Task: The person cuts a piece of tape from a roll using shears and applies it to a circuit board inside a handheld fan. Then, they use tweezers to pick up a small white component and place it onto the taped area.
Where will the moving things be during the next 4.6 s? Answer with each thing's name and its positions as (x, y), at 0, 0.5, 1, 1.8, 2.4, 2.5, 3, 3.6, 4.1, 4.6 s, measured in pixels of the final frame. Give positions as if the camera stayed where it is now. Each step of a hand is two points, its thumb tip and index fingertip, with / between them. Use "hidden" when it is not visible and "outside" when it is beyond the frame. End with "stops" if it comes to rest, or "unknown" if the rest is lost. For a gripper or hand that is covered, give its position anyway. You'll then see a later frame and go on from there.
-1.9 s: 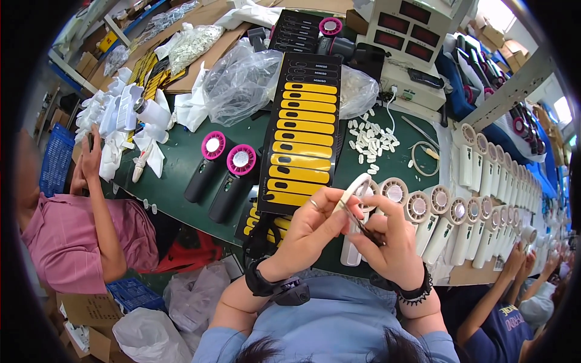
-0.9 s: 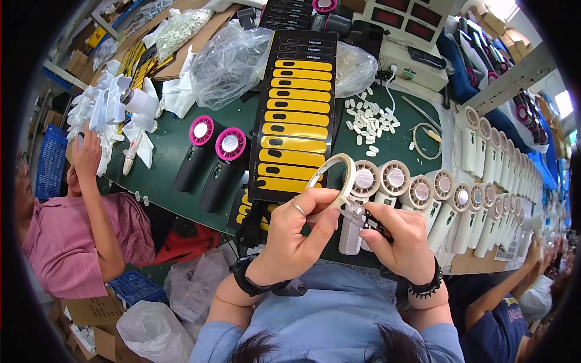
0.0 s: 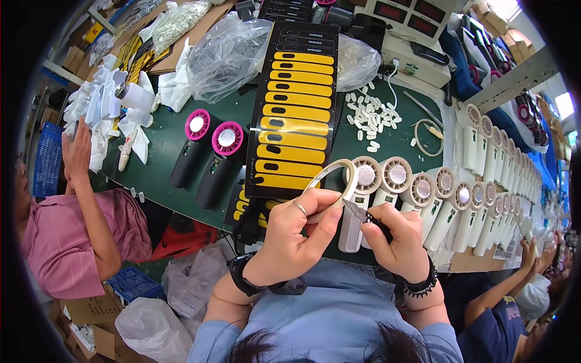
white tape roll: (330, 189) (345, 187) (317, 172) (313, 173) (305, 178) (305, 179) (289, 186) (294, 189) (289, 185) (292, 185)
black thread shears: (366, 217) (406, 209) (400, 188) (411, 192) (399, 195) (391, 196) (361, 205) (376, 220) (375, 215) (386, 230)
left hand: (335, 211)/(341, 202) (338, 214)/(346, 201) (343, 218)/(349, 193) (335, 217)/(337, 194) (317, 221)/(319, 198) (314, 224)/(316, 197) (301, 225)/(296, 187) (304, 223)/(308, 199) (320, 223)/(323, 196) (325, 227)/(324, 204)
right hand: (356, 230)/(368, 220) (395, 222)/(389, 212) (365, 213)/(359, 207) (365, 222)/(367, 212) (350, 226)/(354, 216) (342, 230)/(346, 220) (317, 222)/(320, 220) (338, 227)/(340, 210) (334, 220)/(339, 211) (340, 229)/(345, 220)

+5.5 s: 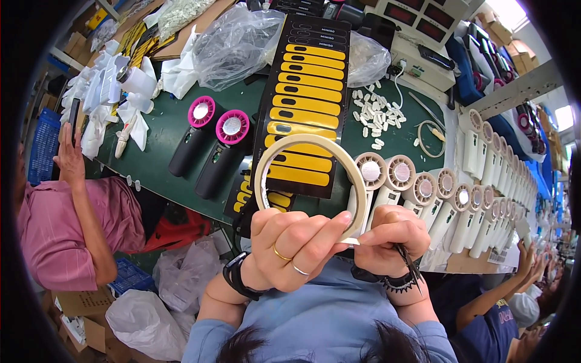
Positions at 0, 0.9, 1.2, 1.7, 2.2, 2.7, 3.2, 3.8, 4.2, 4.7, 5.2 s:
white tape roll: (310, 189) (318, 187) (335, 191) (311, 189) (309, 192) (319, 204) (319, 205) (320, 216) (332, 208) stops
black thread shears: (409, 263) (394, 195) (408, 202) (371, 198) (366, 210) (378, 188) (392, 174) (366, 218) (386, 215) (392, 223) (383, 228)
left hand: (343, 238)/(346, 217) (318, 215)/(321, 206) (312, 206)/(329, 205) (310, 201)/(316, 199) (305, 204)/(313, 201) (296, 192)/(320, 197) (300, 205)/(327, 197) (307, 205)/(327, 201) (318, 207)/(341, 208) (323, 211)/(342, 209) (314, 211)/(330, 207)
right hand: (353, 234)/(365, 238) (358, 214)/(372, 192) (358, 214)/(369, 188) (338, 199)/(336, 181) (332, 203)/(329, 189) (338, 191)/(334, 180) (347, 181)/(343, 173) (348, 204)/(343, 195) (357, 205)/(352, 190) (372, 212)/(356, 189) (360, 214)/(356, 201)

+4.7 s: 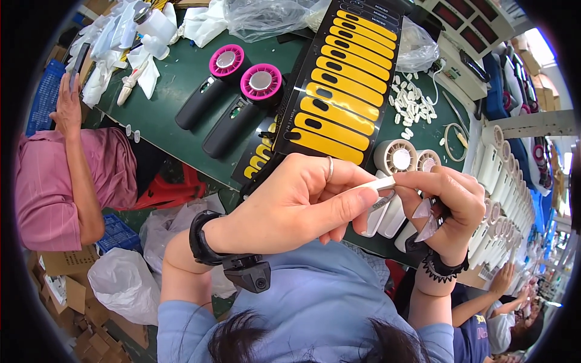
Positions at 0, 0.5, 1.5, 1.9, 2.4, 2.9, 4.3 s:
white tape roll: (376, 191) (369, 193) (356, 225) (347, 159) (317, 159) (304, 165) (298, 152)
black thread shears: (430, 219) (420, 223) (411, 197) (398, 197) (362, 197) (353, 197) (367, 203)
left hand: (368, 193)/(382, 194) (352, 191)/(365, 190) (361, 181)/(372, 209) (341, 186)/(351, 176) (324, 192)/(323, 180) (311, 193)/(310, 184) (278, 182)/(294, 164)
right hand: (409, 203)/(402, 175) (396, 203)/(398, 188) (405, 207)/(399, 191) (396, 209)/(398, 189) (358, 209)/(366, 186) (344, 205)/(351, 189) (360, 211)/(365, 188)

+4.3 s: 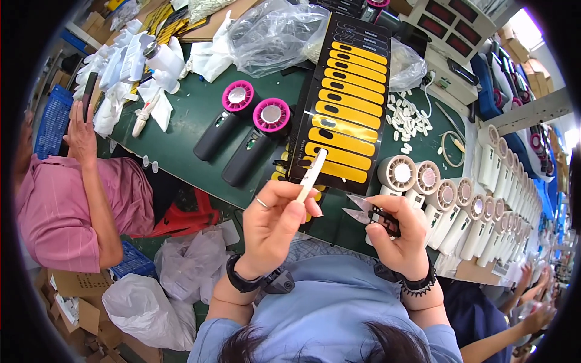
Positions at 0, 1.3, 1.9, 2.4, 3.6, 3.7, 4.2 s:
black thread shears: (374, 215) (362, 200) (345, 203) (340, 197) (350, 201) (350, 201) (357, 197)
left hand: (297, 203)/(308, 187) (306, 205)/(309, 194) (310, 203)/(311, 196) (311, 201)/(312, 195) (314, 203)/(318, 191) stops
right hand: (369, 222)/(371, 202) (356, 210)/(358, 189) (338, 213)/(344, 195) (344, 205)/(345, 200) (350, 208)/(349, 199) (350, 207)/(350, 200) (352, 204)/(356, 192)

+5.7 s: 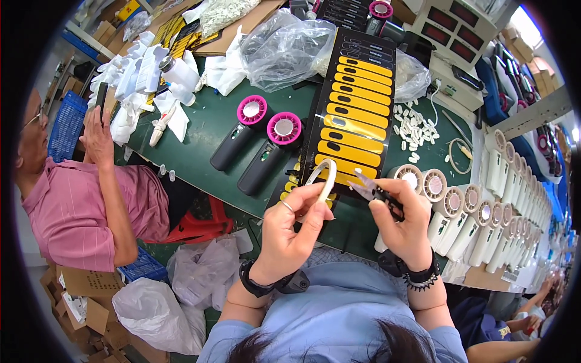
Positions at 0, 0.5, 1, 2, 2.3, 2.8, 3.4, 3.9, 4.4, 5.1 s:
white tape roll: (320, 183) (258, 179) (284, 199) (272, 197) (275, 196) (266, 185) (268, 183) (275, 176) (292, 192) (278, 184)
black thread shears: (376, 193) (379, 217) (365, 235) (324, 220) (320, 228) (290, 228) (296, 226) (292, 218) (286, 236) (284, 230)
metal tweezers: (457, 129) (457, 129) (457, 129) (457, 129) (457, 129) hidden hidden (456, 136) (334, 175) (360, 225)
small piece of white tape: hidden (285, 189) (302, 191) hidden hidden (295, 188) (302, 183) hidden hidden hidden
left hand: (322, 208)/(326, 189) (266, 210)/(255, 165) (263, 203)/(274, 202) (306, 207)/(309, 208) (305, 206)/(304, 216) (285, 197)/(294, 200) (289, 190)/(293, 200) (296, 189)/(291, 205) (303, 197)/(301, 215) (288, 184)/(295, 198)
right hand: (371, 203)/(377, 187) (377, 226)/(382, 205) (368, 244)/(370, 223) (449, 156)/(447, 143) (460, 136)/(463, 132) (483, 128)/(480, 119) (466, 117)/(463, 112) (501, 138)/(490, 133) (383, 163)/(366, 163) (391, 228)/(376, 225)

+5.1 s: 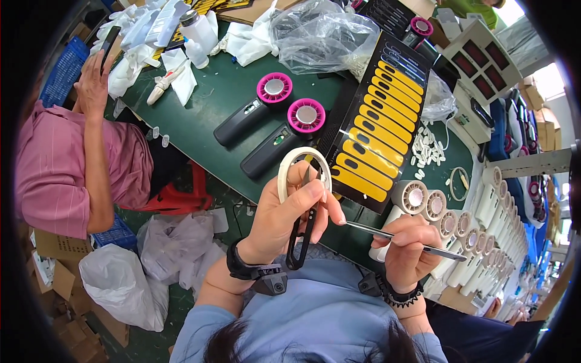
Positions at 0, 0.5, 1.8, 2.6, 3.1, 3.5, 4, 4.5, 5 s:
white tape roll: (304, 177) hidden (215, 172) (226, 169) (226, 169) (226, 169) (226, 161) stops
black thread shears: (301, 229) hidden (232, 189) (244, 182) (243, 182) (243, 182) (244, 173) (246, 174) (249, 177)
metal tweezers: (406, 240) (403, 242) (301, 87) (293, 94) (293, 95) (292, 97) (266, 97) (270, 101) (272, 105)
small piece of white tape: hidden hidden (246, 172) (256, 170) (256, 170) (257, 170) (260, 161) (262, 163) (250, 160)
right hand: (414, 244)/(396, 238) (412, 251)/(394, 240) (292, 99)/(291, 107) (286, 115)/(289, 122) (287, 119)/(291, 123) (286, 119)/(290, 124) (285, 115)/(283, 125) (283, 118)/(279, 128) (285, 127)/(279, 136)

